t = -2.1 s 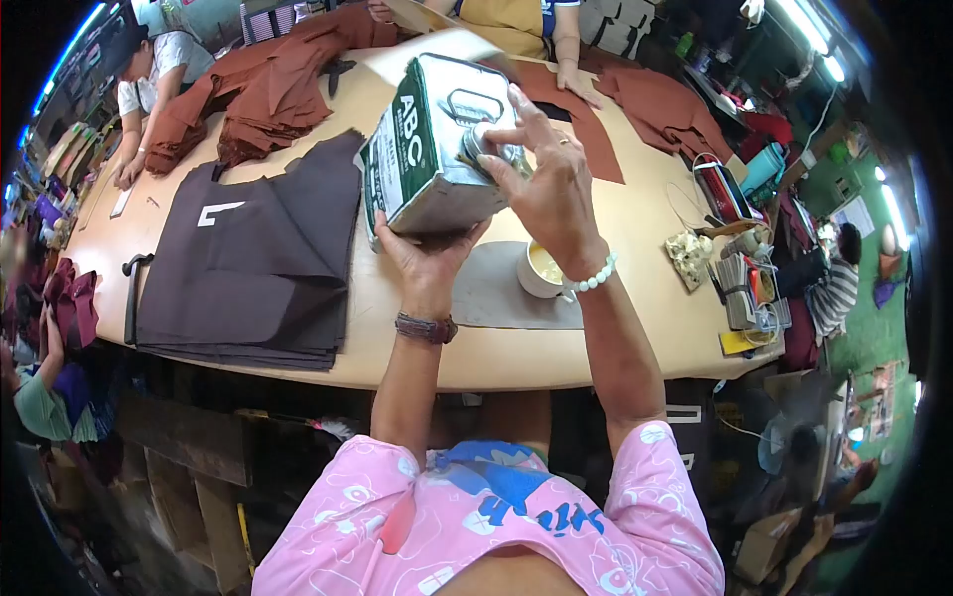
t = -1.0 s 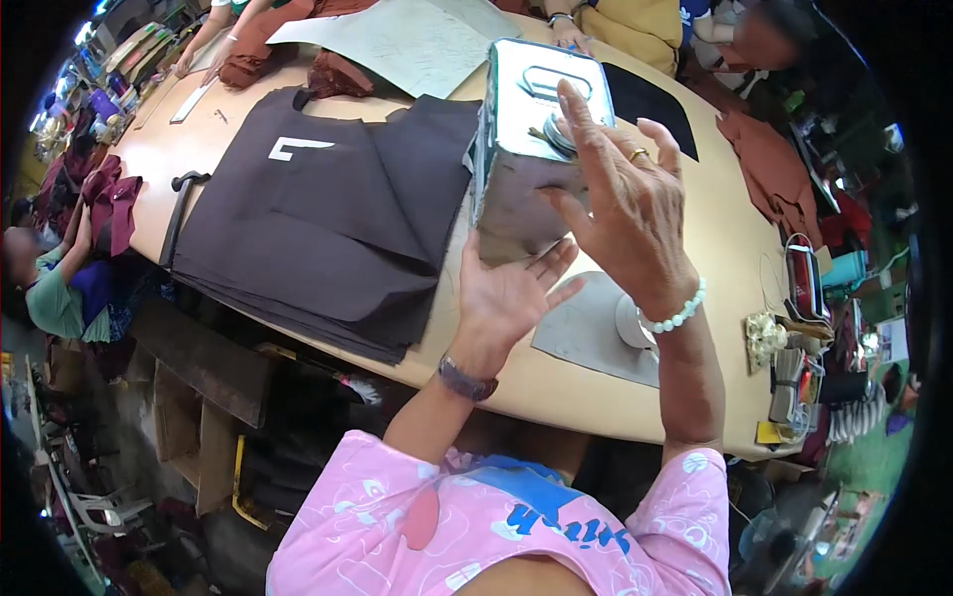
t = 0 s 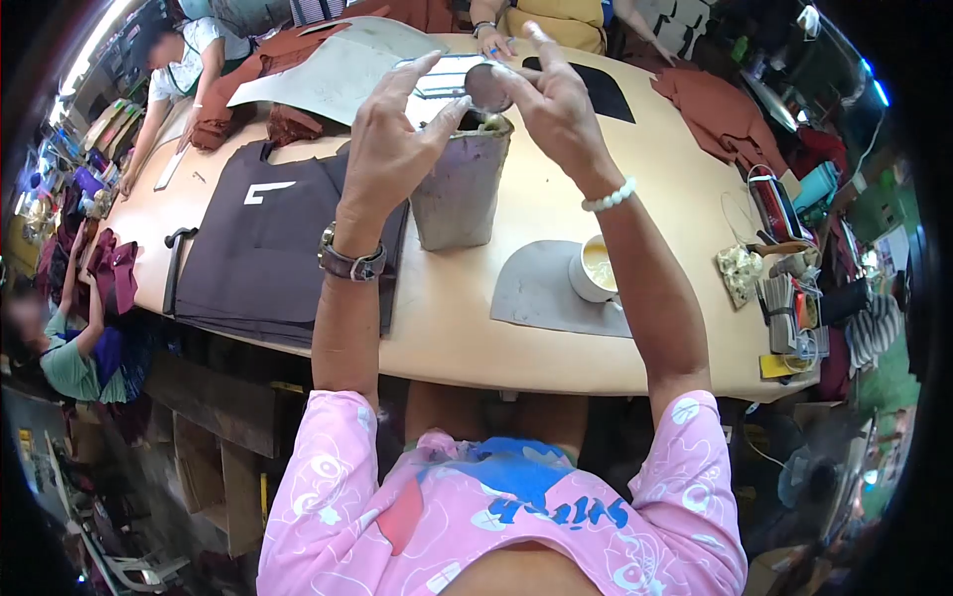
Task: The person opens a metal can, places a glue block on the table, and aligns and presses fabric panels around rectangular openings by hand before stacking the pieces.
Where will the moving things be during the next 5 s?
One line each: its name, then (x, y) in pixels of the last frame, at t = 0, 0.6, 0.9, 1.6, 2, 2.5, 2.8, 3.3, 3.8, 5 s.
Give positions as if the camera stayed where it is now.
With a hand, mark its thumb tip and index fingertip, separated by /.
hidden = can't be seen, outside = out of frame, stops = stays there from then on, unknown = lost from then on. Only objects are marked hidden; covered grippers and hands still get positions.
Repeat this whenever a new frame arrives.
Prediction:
green and white ABC metal can: (457, 164) (457, 164) (457, 164) (457, 164) (451, 165) (293, 134) (161, 384) (223, 449) (216, 417) (216, 417)
round metal can lid: (488, 86) (466, 108) (450, 113) (460, 112) (466, 111) (290, 274) (232, 352) (190, 426) (189, 400) hidden
left hand: (463, 106)/(437, 57) (462, 112)/(455, 74) (445, 115)/(447, 79) (460, 134)/(464, 118) (468, 77)/(456, 66) (157, 64)/(164, 53) (66, 365)/(63, 356) (174, 440)/(179, 441) (185, 415)/(184, 416) (561, 331)/(541, 281)
right hand: (493, 81)/(525, 34) (487, 92)/(501, 48) (470, 96)/(488, 53) (464, 103)/(519, 67) (615, 200)/(646, 176) (665, 320)/(693, 310) (666, 327)/(693, 317) (674, 325)/(701, 320) (681, 327)/(702, 324) (589, 290)/(667, 255)

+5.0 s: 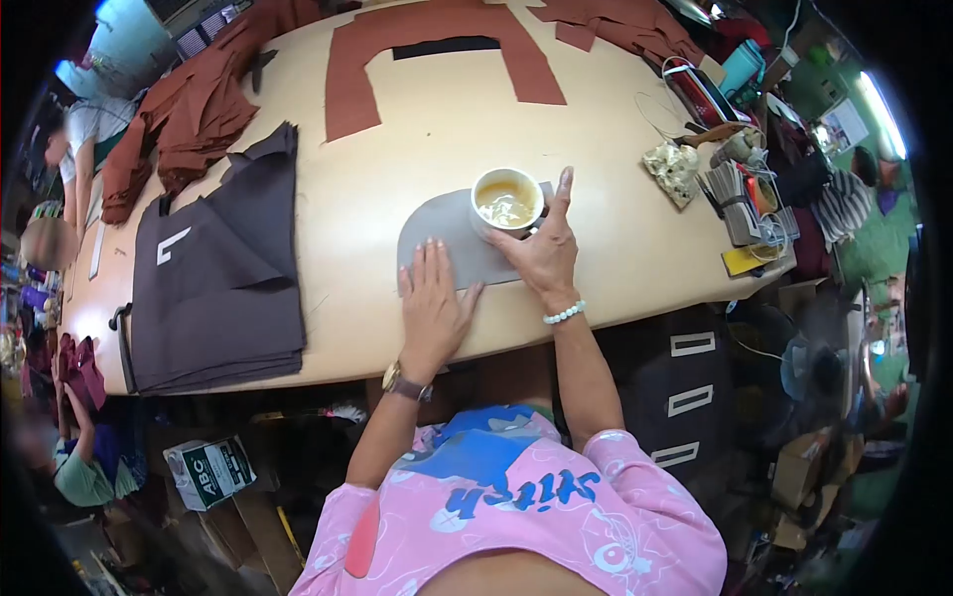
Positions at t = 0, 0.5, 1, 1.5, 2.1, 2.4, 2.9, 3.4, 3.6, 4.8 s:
white cup of glue: (506, 206) (654, 203) (652, 205) (652, 205) (652, 205) (652, 205) (653, 193) (650, 199) stops
dark fabric panel with rectangular opening: (220, 276) (220, 276) (215, 281) (218, 272) (358, 297) (447, 289) (471, 280) stops
left hand: (477, 287)/(438, 241) (477, 288)/(436, 241) (286, 267)/(267, 277) (284, 261)/(271, 267) (510, 356)/(497, 322) (461, 311)/(435, 269) (450, 302)/(426, 258) stops
right hand: (489, 235)/(570, 172) (640, 212)/(710, 197) (518, 237)/(567, 198) (507, 242)/(529, 198) (512, 237)/(546, 189) (597, 216)/(620, 171) (624, 199)/(658, 169) (635, 205)/(663, 196) (680, 212)/(682, 203) (522, 270)/(526, 234)

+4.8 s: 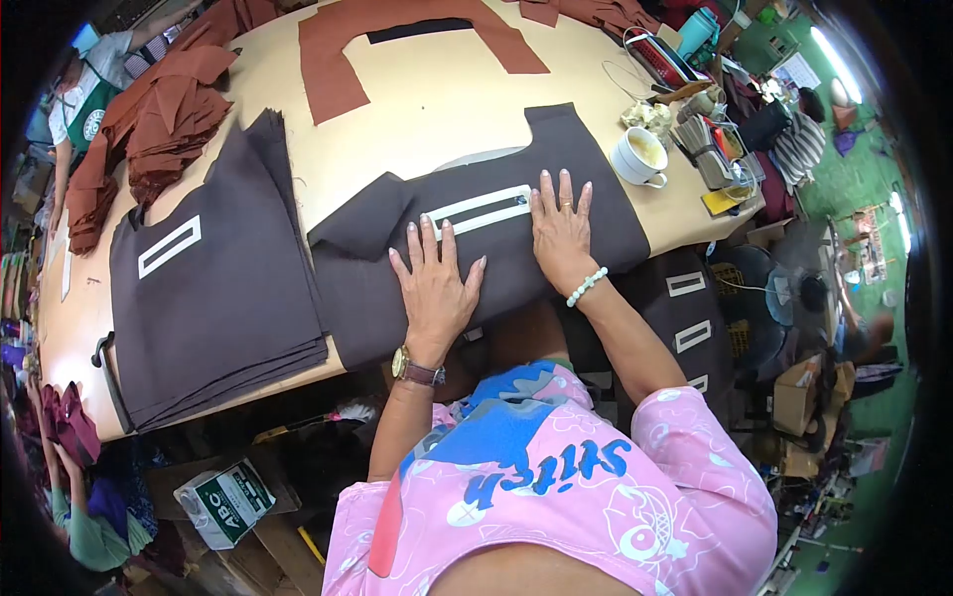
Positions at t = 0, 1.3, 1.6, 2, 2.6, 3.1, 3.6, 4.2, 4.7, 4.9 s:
dark fabric panel with rectangular opening: (485, 243) (485, 243) (485, 243) (477, 247) (526, 237) (665, 379) (687, 409) (686, 313) stops
left hand: (478, 262)/(443, 224) (391, 277)/(338, 238) (388, 270)/(332, 234) (333, 226)/(310, 203) (230, 211)/(231, 178) (622, 310)/(628, 304) (642, 364)/(643, 362) (587, 282)/(585, 273) (591, 306)/(585, 296) (580, 295)/(574, 293)
right hand: (538, 223)/(536, 190) (448, 245)/(424, 209) (463, 252)/(425, 236) (579, 165)/(596, 136) (638, 182)/(671, 155) (741, 377)/(745, 373) (755, 373)/(772, 362) (734, 258)/(748, 246) (685, 160)/(698, 139) (668, 149)/(674, 128)

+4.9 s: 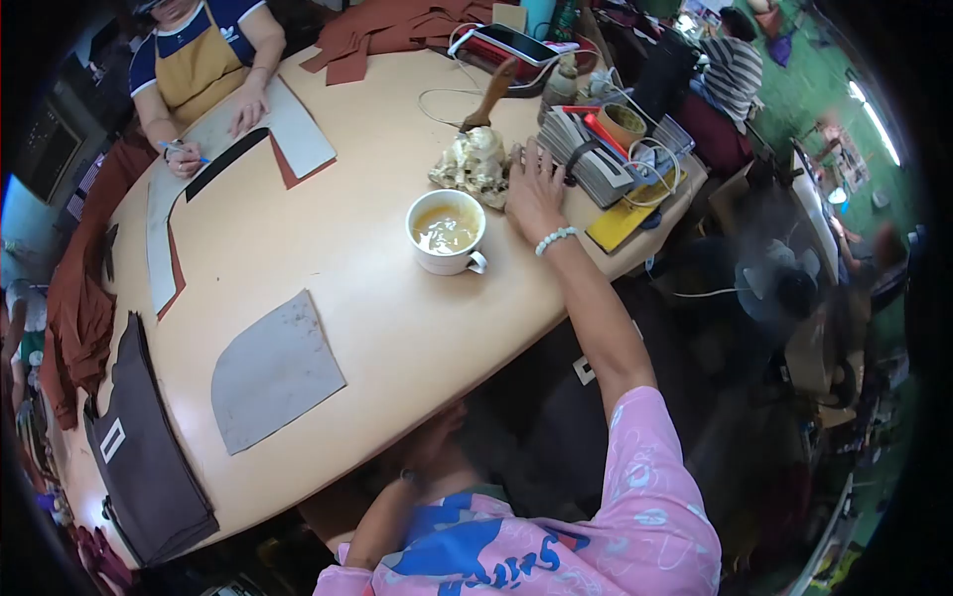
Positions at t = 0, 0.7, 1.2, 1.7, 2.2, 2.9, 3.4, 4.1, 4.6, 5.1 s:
lumpy glue block with wooden brush: (475, 167) (471, 125) (245, 379) (259, 381) (259, 377) (256, 382) (260, 383) stops
left hand: (456, 406)/(459, 396) (364, 448)/(366, 409) (250, 426)/(170, 406) (260, 422)/(188, 397) (264, 415)/(211, 396) (260, 415)/(205, 401) (261, 419)/(203, 399) (259, 419)/(207, 397) stops
right hand: (519, 180)/(521, 145) (466, 116)/(503, 83) (244, 414)/(217, 355) (296, 371)/(260, 332) (302, 383)/(278, 350) (301, 414)/(277, 384) (282, 365)/(267, 354) (288, 400)/(284, 379) (308, 396)/(289, 390) (284, 359)/(261, 411)

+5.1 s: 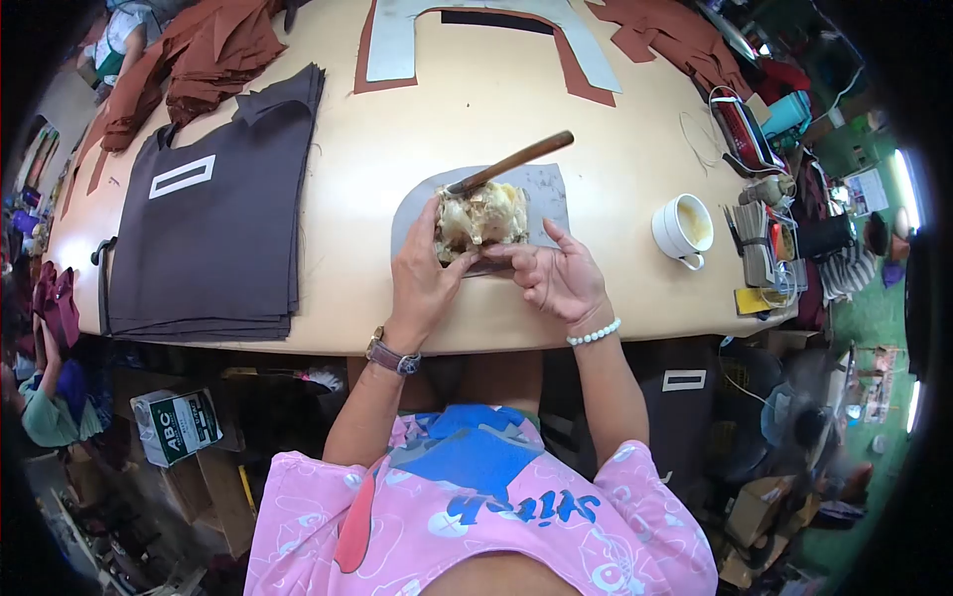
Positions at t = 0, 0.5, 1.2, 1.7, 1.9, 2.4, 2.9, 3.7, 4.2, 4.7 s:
right hand: (546, 222)/(495, 248) (536, 245)/(536, 198) (507, 276)/(520, 240) (544, 305)/(531, 246) (535, 260)/(533, 197) (494, 247)/(464, 202) (514, 264)/(478, 218) (488, 238)/(455, 205) (535, 246)/(481, 213) (593, 300)/(582, 248)

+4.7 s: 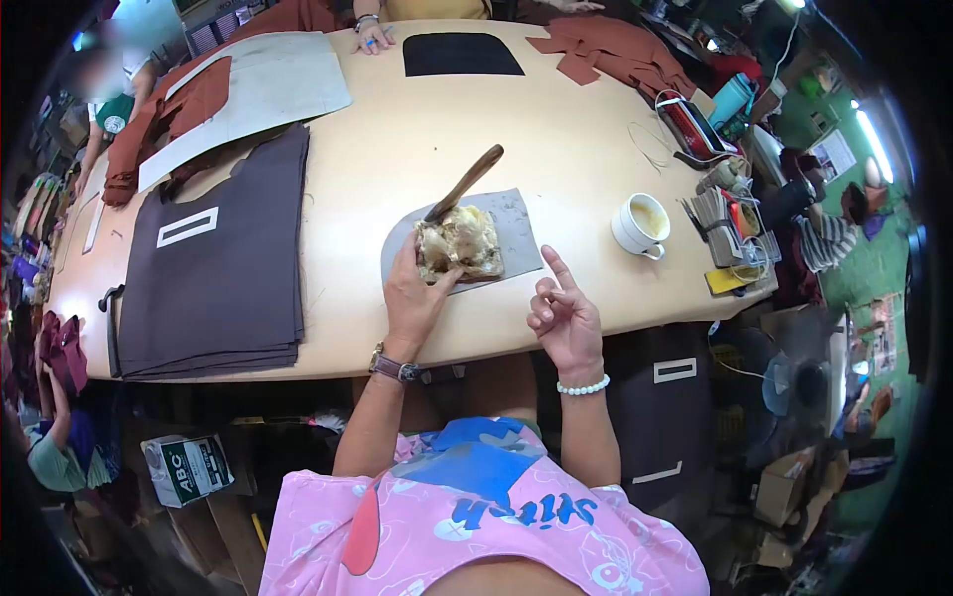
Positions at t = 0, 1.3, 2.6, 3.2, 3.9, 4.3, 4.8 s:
lumpy glue block with wooden brush: (457, 244) (462, 245) (656, 135) (635, 168) (408, 138) (371, 178) (371, 182)
left hand: (457, 269)/(419, 231) (436, 278)/(419, 247) (630, 145)/(623, 126) (614, 168)/(614, 155) (375, 169)/(368, 149) (344, 207)/(335, 186) (380, 268)/(351, 239)
right hand: (557, 291)/(543, 252) (520, 266)/(529, 221) (527, 266)/(536, 229) (520, 270)/(525, 236) (517, 265)/(519, 232) stops

